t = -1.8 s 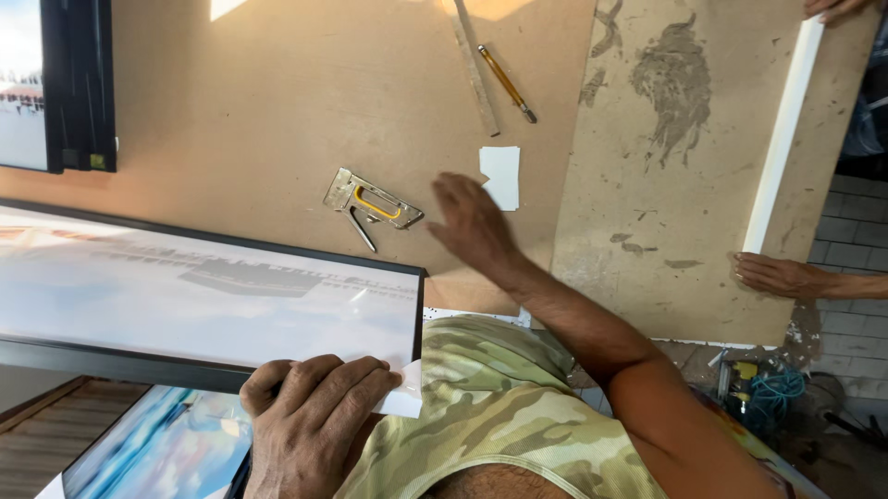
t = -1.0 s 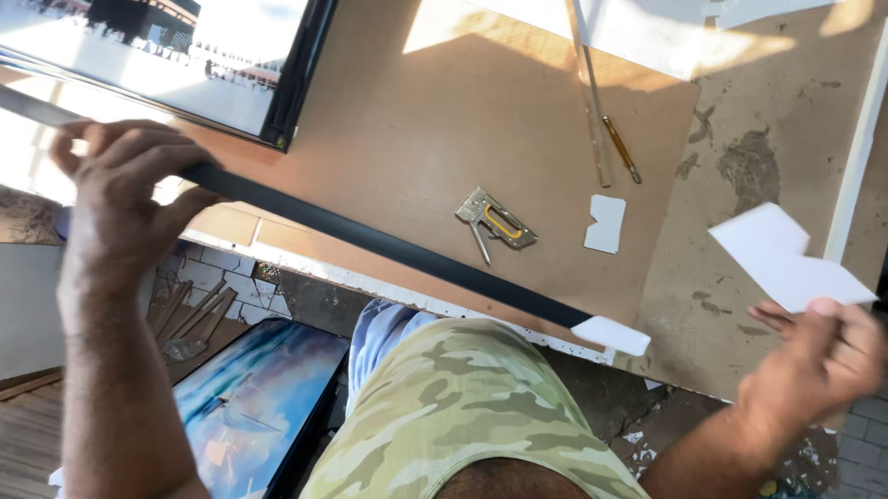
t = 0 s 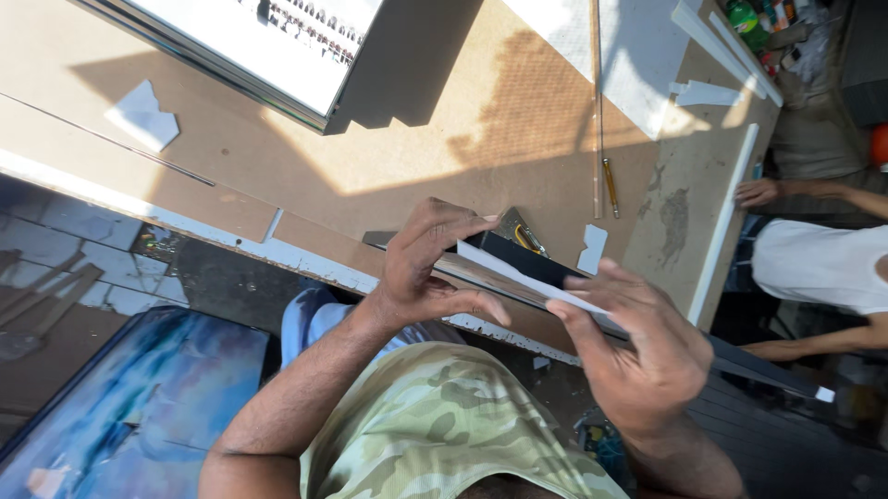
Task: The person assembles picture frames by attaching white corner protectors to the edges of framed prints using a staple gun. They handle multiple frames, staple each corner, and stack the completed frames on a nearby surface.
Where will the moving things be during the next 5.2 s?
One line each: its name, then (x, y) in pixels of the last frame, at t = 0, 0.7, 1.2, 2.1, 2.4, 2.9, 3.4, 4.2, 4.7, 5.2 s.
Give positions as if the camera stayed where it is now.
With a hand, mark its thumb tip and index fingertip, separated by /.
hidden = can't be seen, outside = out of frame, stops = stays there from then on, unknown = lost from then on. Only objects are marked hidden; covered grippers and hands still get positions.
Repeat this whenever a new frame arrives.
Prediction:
black-framed Kaaba and green dome print: (597, 312) (515, 282) (521, 304) (512, 345) (508, 326) (511, 349) (507, 319) (541, 348) (684, 318) outside
metal staple gun with yellow trim: (522, 233) (522, 233) (522, 233) (479, 301) (478, 388) (480, 282) (480, 387) (512, 217) (524, 221) (524, 221)
white notched corner protector: (534, 284) (463, 257) (469, 350) (425, 411) (425, 418) (424, 412) (426, 417) (446, 394) (483, 222) hidden
left hand: (495, 311)/(482, 227) (473, 297)/(464, 258) (442, 362)/(464, 323) (399, 415)/(424, 391) (404, 420)/(423, 387) (402, 421)/(424, 387) (405, 418)/(424, 386) (422, 391)/(443, 367) (392, 256)/(390, 246) (439, 132)/(417, 100)
right hand: (566, 303)/(588, 294) (502, 306)/(524, 283) (457, 312)/(476, 337) (492, 311)/(491, 315) (463, 385)/(500, 400) (468, 274)/(483, 290) (466, 389)/(509, 404) (504, 244)/(518, 217) (672, 319)/(693, 301) outside

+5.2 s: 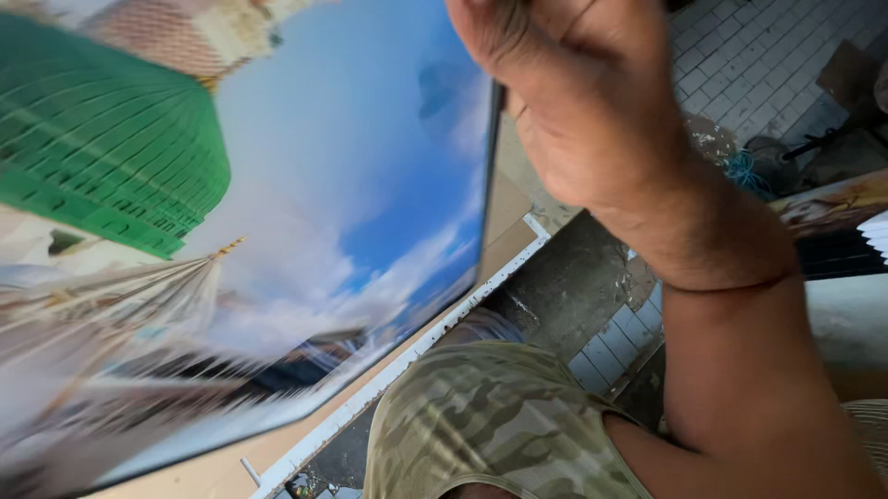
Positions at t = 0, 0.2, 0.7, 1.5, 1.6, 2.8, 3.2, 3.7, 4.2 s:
black-framed Kaaba and green dome print: (208, 236) (213, 202) (322, 375) (407, 208) (407, 203) (420, 172) (379, 199) (360, 233) (360, 262)
metal staple gun with yellow trim: (369, 240) (369, 240) (369, 240) (369, 240) (369, 240) (369, 240) (369, 240) (373, 243) (502, 200)
white notched corner protector: (442, 171) (442, 171) (442, 171) (458, 135) (476, 146) (507, 191) (513, 207) (518, 189) (519, 201)
left hand: (152, 386)/(132, 382) (183, 389)/(150, 380) (241, 425)/(217, 399) (524, 184)/(511, 162) (519, 181)/(507, 157) (505, 191)/(504, 164) (508, 208)/(504, 166) (525, 211)/(508, 186) (516, 226)/(502, 208)
right hand: (464, 54)/(450, 17) (449, 178)/(443, 135) (493, 235)/(490, 235) (494, 130)/(492, 128) (512, 132)/(509, 131) (520, 193)/(505, 170) (496, 205)/(506, 217) (392, 247)/(383, 228) (515, 169)/(502, 194)

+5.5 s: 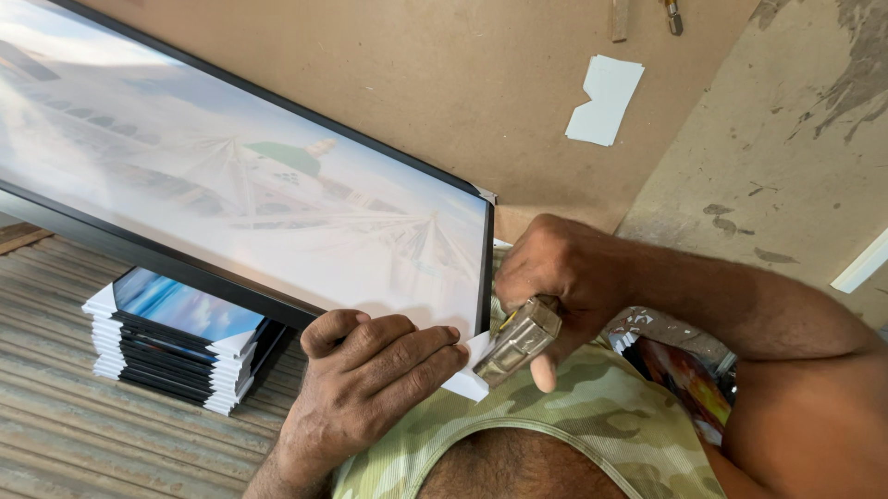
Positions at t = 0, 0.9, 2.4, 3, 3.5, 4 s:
black-framed Kaaba and green dome print: (236, 194) (256, 195) outside outside outside outside
metal staple gun with yellow trim: (518, 340) (460, 93) stops
white notched corner protector: (470, 369) (477, 368) outside outside outside outside
white notched corner protector: (605, 100) (605, 100) (527, 392) (56, 229) outside outside
left hand: (438, 373)/(458, 347) (442, 377)/(470, 343) outside outside outside outside
right hand: (547, 394)/(554, 315) (474, 161)/(496, 116) (514, 398)/(532, 404) (63, 279)/(75, 279) outside outside

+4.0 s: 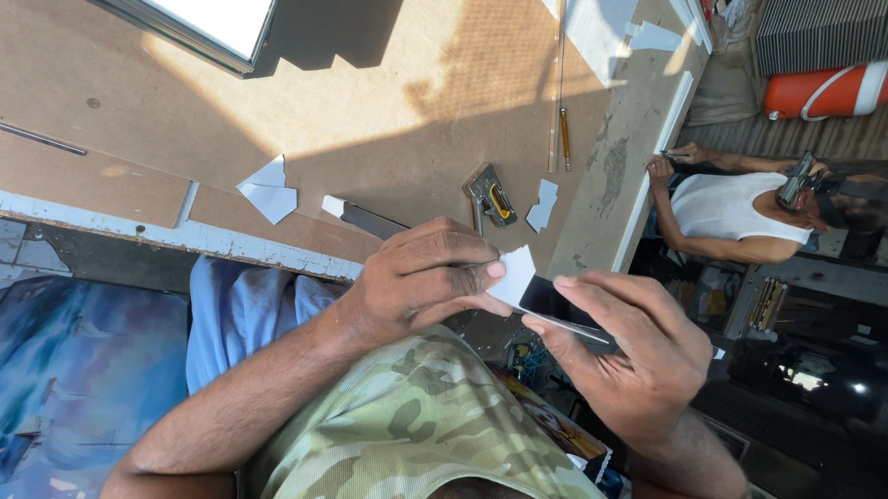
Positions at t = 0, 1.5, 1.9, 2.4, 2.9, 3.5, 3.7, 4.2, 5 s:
black-framed Kaaba and green dome print: (548, 298) (609, 310) (627, 328) (580, 317) (629, 313) (555, 281) (544, 275) (534, 278) (523, 323)
white notched corner protector: (717, 353) (841, 376) (856, 377) (812, 367) hidden hidden hidden hidden hidden
white notched corner protector: (513, 280) hidden outside stops
white notched corner protector: (538, 215) (538, 215) (538, 215) (541, 216) (621, 189) (542, 289) (538, 287) (533, 300) (471, 416)
left hand: (501, 318)/(506, 277) (408, 281)/(364, 206) (507, 381)/(500, 319) (443, 335)/(439, 314) (535, 327)/(511, 268) (515, 289)/(493, 227) (515, 288)/(492, 263) (503, 323)/(503, 282) (444, 433)/(462, 396)
right hand: (541, 321)/(574, 285) outside/(531, 391) (648, 217)/(623, 208) (544, 231)/(548, 222) (651, 210)/(648, 201) (566, 305)/(590, 292) (565, 303)/(591, 290) (542, 286)/(537, 281) (469, 224)/(493, 200)

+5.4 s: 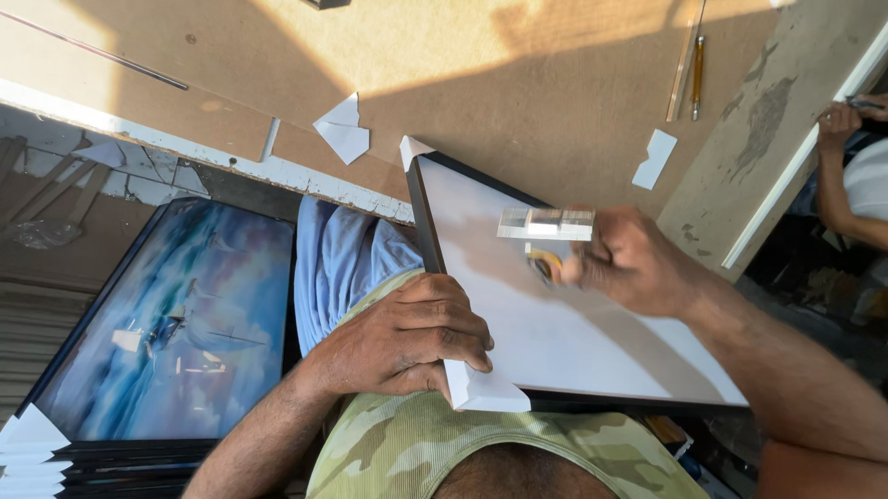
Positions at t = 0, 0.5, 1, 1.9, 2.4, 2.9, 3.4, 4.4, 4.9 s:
black-framed Kaaba and green dome print: (562, 305) (537, 280) (604, 315) (729, 416) (703, 445) (714, 449) (693, 415) stops
metal staple gun with yellow trim: (547, 238) (528, 368) (561, 127) stops
left hand: (452, 403)/(484, 364) (448, 410)/(474, 367) (467, 393)/(480, 358) (686, 292)/(702, 265) (726, 443)/(739, 444) (730, 467)/(731, 472) (743, 365)/(748, 359) (748, 352)/(749, 336) (729, 343)/(731, 333)
right hand: (562, 264)/(566, 266) (535, 378)/(550, 376) (546, 165)/(571, 124) outside (648, 484)/(666, 491) (689, 462)/(682, 467) (682, 433)/(677, 438) (683, 432)/(687, 443) (682, 441)/(684, 446)

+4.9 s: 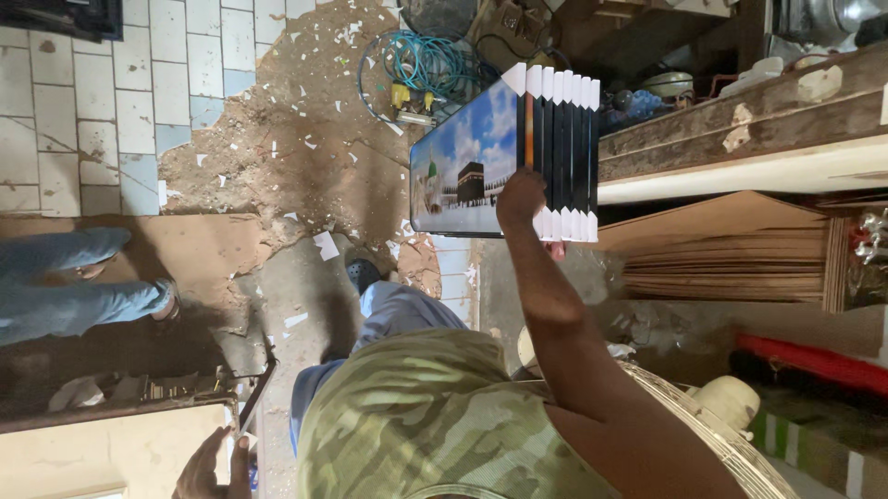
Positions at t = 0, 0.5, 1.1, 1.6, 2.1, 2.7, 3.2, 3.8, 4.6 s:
black-framed Kaaba and green dome print: (466, 169) (465, 169) (461, 179) (463, 143) stops
left hand: (242, 436)/(225, 424) (240, 430)/(218, 418) (257, 448)/(239, 441) outside outside outside outside outside outside
right hand: (517, 179)/(525, 170) (519, 181)/(523, 184) (524, 176)/(527, 178) (427, 259)/(443, 234) outside outside outside outside outside

